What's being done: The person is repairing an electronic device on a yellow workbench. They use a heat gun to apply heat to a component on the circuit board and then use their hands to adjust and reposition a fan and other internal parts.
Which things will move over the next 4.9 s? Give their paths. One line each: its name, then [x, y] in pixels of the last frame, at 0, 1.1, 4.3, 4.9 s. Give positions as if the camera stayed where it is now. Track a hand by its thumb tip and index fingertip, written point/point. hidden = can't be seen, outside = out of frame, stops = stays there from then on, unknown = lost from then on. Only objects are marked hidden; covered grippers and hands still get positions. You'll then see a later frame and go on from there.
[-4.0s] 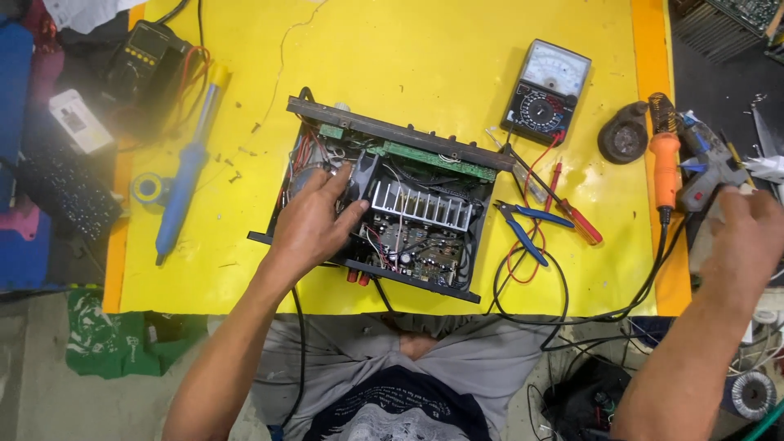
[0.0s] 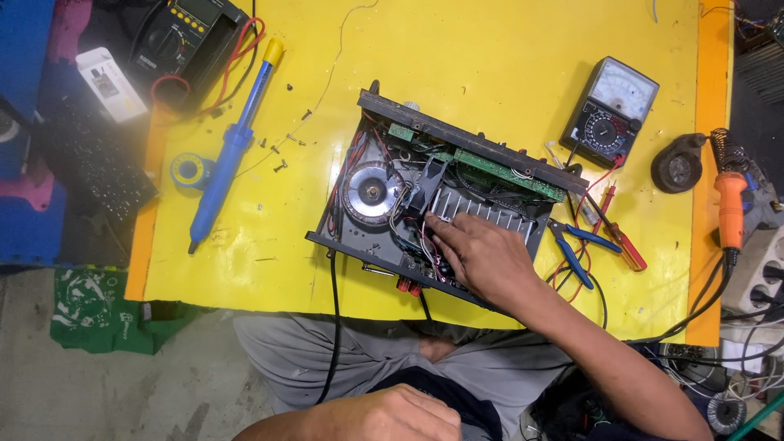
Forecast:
left hand: outside [427, 203]/[425, 163] [422, 210]/[419, 174] [424, 216]/[406, 176]
right hand: [436, 244]/[429, 214] [473, 226]/[473, 213] unknown

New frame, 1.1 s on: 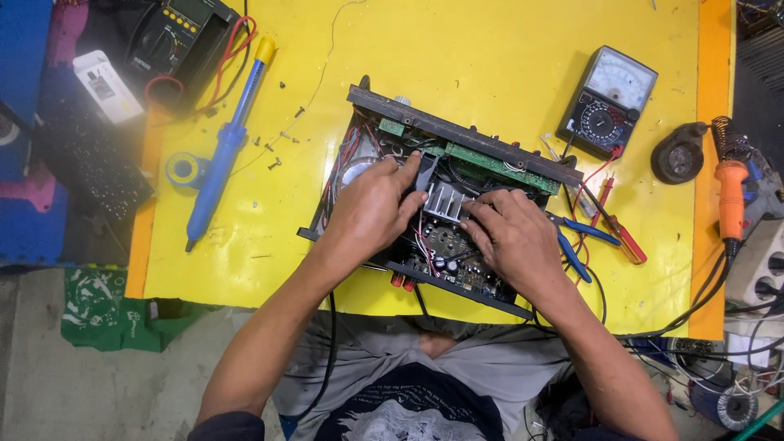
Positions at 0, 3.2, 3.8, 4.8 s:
left hand: [420, 198]/[417, 157] [414, 205]/[411, 168] [417, 211]/[398, 172] [418, 204]/[403, 170]

